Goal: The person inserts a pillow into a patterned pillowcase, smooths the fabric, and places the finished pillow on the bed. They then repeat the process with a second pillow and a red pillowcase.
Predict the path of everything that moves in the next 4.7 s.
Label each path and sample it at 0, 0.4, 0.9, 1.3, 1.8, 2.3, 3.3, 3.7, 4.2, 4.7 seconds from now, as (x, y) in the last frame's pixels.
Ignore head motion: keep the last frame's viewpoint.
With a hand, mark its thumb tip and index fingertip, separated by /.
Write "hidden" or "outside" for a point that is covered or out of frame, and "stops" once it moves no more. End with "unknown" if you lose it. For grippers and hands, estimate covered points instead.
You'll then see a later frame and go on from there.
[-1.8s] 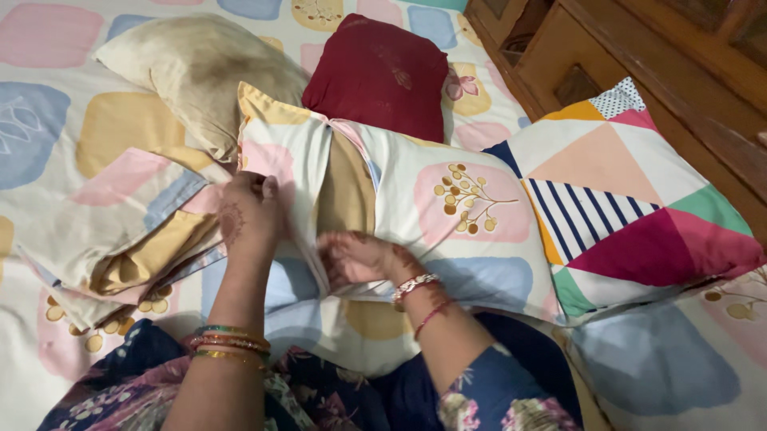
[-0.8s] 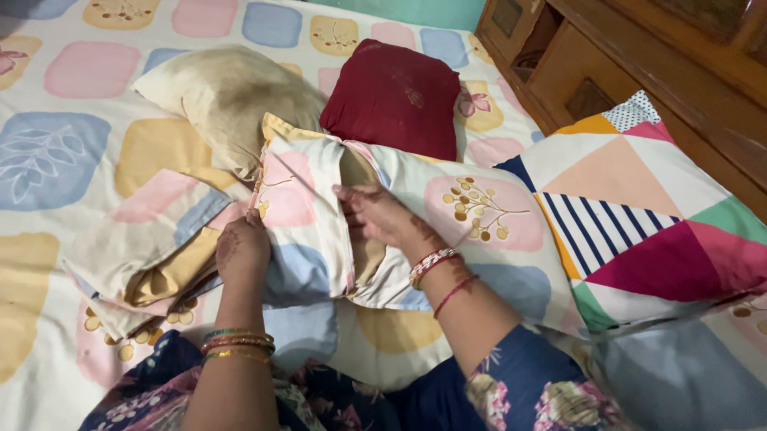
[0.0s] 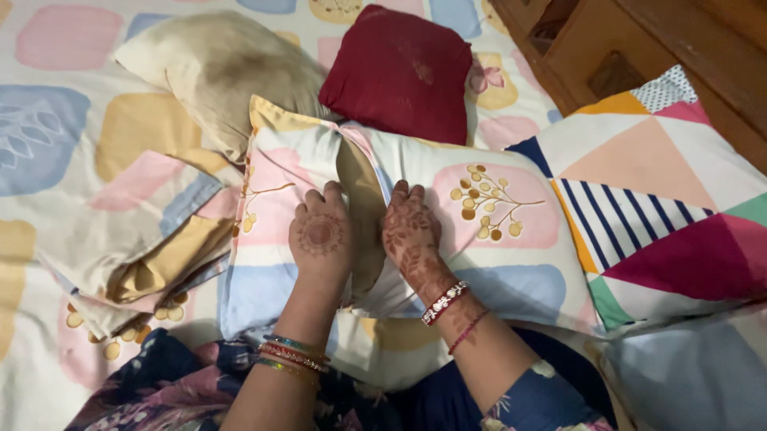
pillow in pastel patterned pillowcase: (405, 227) (396, 223) (394, 227) (396, 227) (384, 229) (388, 230) (395, 233) (395, 238) (393, 239) (395, 246)
left hand: (353, 219)/(334, 191) (347, 205)/(345, 194) (346, 197)/(334, 201) (373, 224)/(360, 217) (334, 193)/(325, 183) (325, 266)/(315, 277) (325, 260)/(322, 278) (353, 262)/(343, 277) (364, 302)/(368, 305) (320, 192)/(315, 176)
right hand: (388, 213)/(406, 187) (384, 233)/(379, 212) (382, 202)/(379, 218) (379, 204)/(379, 215) (392, 199)/(391, 207) (345, 267)/(331, 244) (363, 306)/(360, 287) (363, 347)/(354, 333) (380, 279)/(366, 263) (358, 227)/(361, 211)

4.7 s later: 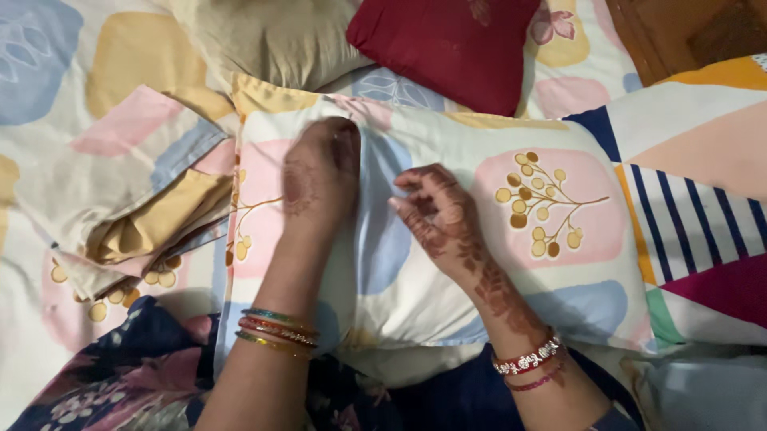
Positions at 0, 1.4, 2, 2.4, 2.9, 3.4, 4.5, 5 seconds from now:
left hand: (354, 150)/(351, 129) (374, 131)/(350, 129) (374, 147)/(372, 110) (341, 84)/(354, 97) (352, 93)/(353, 111) (363, 198)/(348, 208) (312, 213)/(297, 228) (333, 171)/(324, 126)
right hand: (394, 200)/(400, 180) (377, 124)/(380, 127) (340, 88)/(342, 87) (391, 141)/(387, 139) (398, 161)/(394, 155) (390, 243)/(392, 217) (404, 262)/(399, 241) (363, 222)/(364, 183)

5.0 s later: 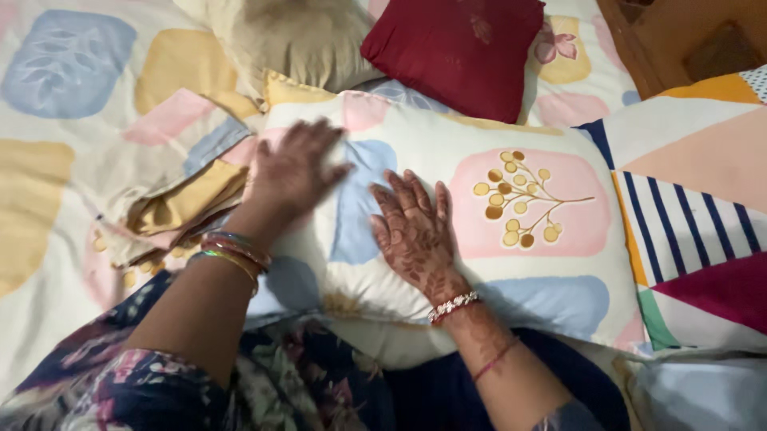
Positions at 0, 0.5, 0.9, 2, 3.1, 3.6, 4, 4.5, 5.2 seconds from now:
pillow in pastel patterned pillowcase: (431, 218) (443, 221) (448, 215) (443, 201) (417, 219) (420, 225) (421, 226) (427, 226) (414, 255)
left hand: (349, 170)/(342, 131) (292, 106)/(262, 106) (405, 83)/(410, 72) (491, 133)/(500, 90) (537, 202)/(534, 167) (411, 142)/(393, 115) (396, 119)/(379, 123) (405, 127)/(386, 127) (426, 198)/(385, 172)
right hand: (374, 215)/(376, 180) (364, 230)/(355, 197) (366, 229)/(355, 195) (511, 163)/(528, 131) (548, 183)/(554, 160) (439, 186)/(440, 160) (445, 185)/(445, 158) (442, 184)/(458, 149) (422, 220)/(462, 149)

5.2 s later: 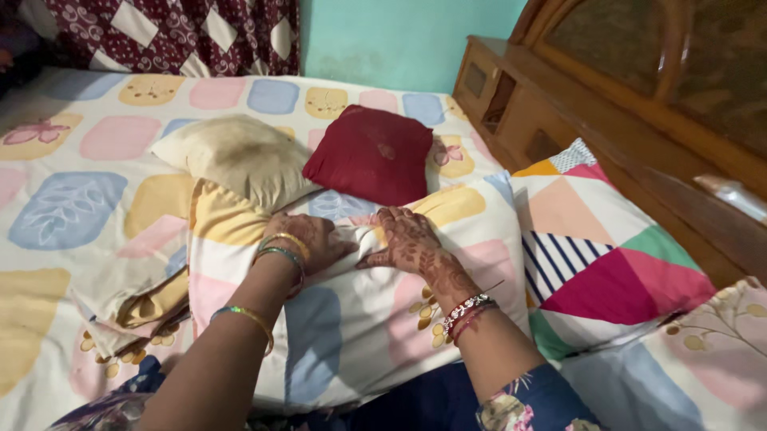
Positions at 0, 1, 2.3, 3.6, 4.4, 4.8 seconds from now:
pillow in pastel patterned pillowcase: (360, 293) (371, 289) (345, 257) (374, 251) (387, 251) (383, 264)
left hand: (357, 246)/(328, 237) (349, 254)/(335, 223) (287, 205)/(284, 176) (276, 178)/(257, 166) (216, 161)/(209, 165) (247, 163)/(253, 167)
right hand: (361, 267)/(379, 215) (377, 253)/(379, 217) (330, 226)/(327, 196) (323, 166)/(323, 159) (329, 184)/(331, 179) (350, 188)/(361, 197)

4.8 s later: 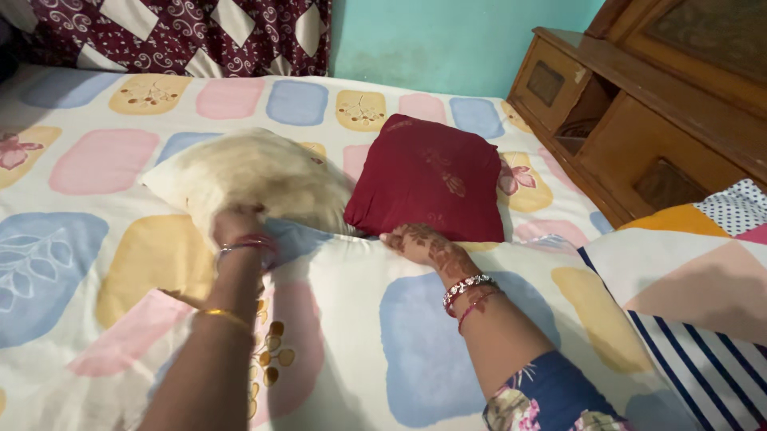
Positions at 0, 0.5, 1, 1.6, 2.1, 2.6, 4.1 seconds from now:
pillow in pastel patterned pillowcase: (425, 341) (425, 341) (418, 346) (432, 351) (436, 370) (409, 362) (397, 343)
left hand: (248, 200)/(255, 203) (273, 210)/(273, 228) (249, 206)/(234, 189) (363, 285)/(354, 247) (484, 333)/(490, 282) (479, 330)/(470, 288) (423, 245)/(395, 245)
right hand: (383, 235)/(397, 243) (406, 244)/(399, 241) (409, 200)/(412, 194) (371, 315)/(375, 280) (487, 328)/(495, 290) (497, 316)/(507, 289) (500, 311)/(512, 287)

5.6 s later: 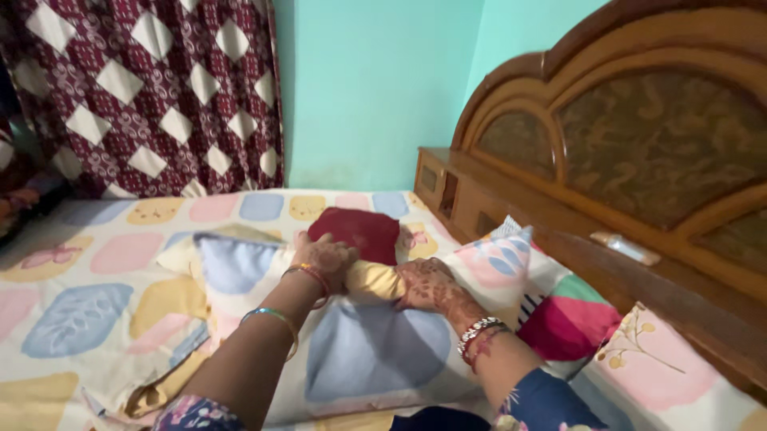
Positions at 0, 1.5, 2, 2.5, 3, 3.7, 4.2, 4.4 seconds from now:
pillow in pastel patterned pillowcase: (366, 335) (440, 212) (444, 229) (444, 222) (433, 216) stops
folded empty pastel pillowcase: (150, 371) (150, 371) (150, 371) (150, 371) (150, 371) (150, 371) (146, 411) (148, 410)
left hand: (345, 291)/(352, 256) (435, 204)/(424, 192) (435, 252)/(426, 243) (445, 277)/(439, 262) (392, 280)/(385, 258) (226, 305)/(220, 286) (209, 308)/(202, 304) (216, 306)/(207, 301)
right hand: (396, 310)/(396, 278) (444, 182)/(459, 167) (444, 232)/(449, 220) (442, 276)/(445, 274) (415, 282)/(415, 284) (255, 310)/(257, 292) (201, 356)/(208, 341) (206, 355)/(210, 348)

